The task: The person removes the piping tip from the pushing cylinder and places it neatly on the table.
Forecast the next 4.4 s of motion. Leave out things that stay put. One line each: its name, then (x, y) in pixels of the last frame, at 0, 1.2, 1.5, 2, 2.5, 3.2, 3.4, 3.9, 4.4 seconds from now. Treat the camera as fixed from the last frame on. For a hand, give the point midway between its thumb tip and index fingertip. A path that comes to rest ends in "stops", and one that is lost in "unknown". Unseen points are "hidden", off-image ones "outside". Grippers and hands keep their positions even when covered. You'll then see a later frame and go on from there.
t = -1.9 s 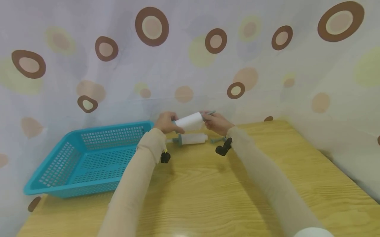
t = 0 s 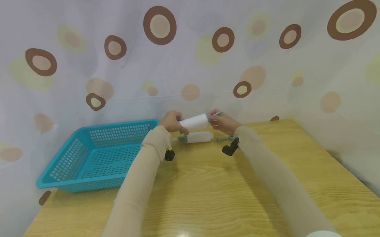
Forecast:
white pushing cylinder: (194, 122) (197, 129) (200, 138) (200, 144) (199, 149) (209, 157) stops
left hand: (191, 129) (192, 135) (195, 140) (196, 145) (194, 149) (207, 120) stops

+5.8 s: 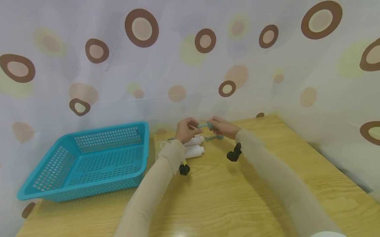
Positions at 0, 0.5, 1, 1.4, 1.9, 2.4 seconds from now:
teal piping tip: (201, 126) (208, 137) (212, 148) stops
teal coupler ring: (210, 126) (218, 137) (226, 145) stops
left hand: (205, 127) (210, 137) (215, 147) (214, 150) (213, 144) (199, 133)
right hand: (213, 122) (223, 140) (229, 142) (228, 144) (226, 131) (218, 126)

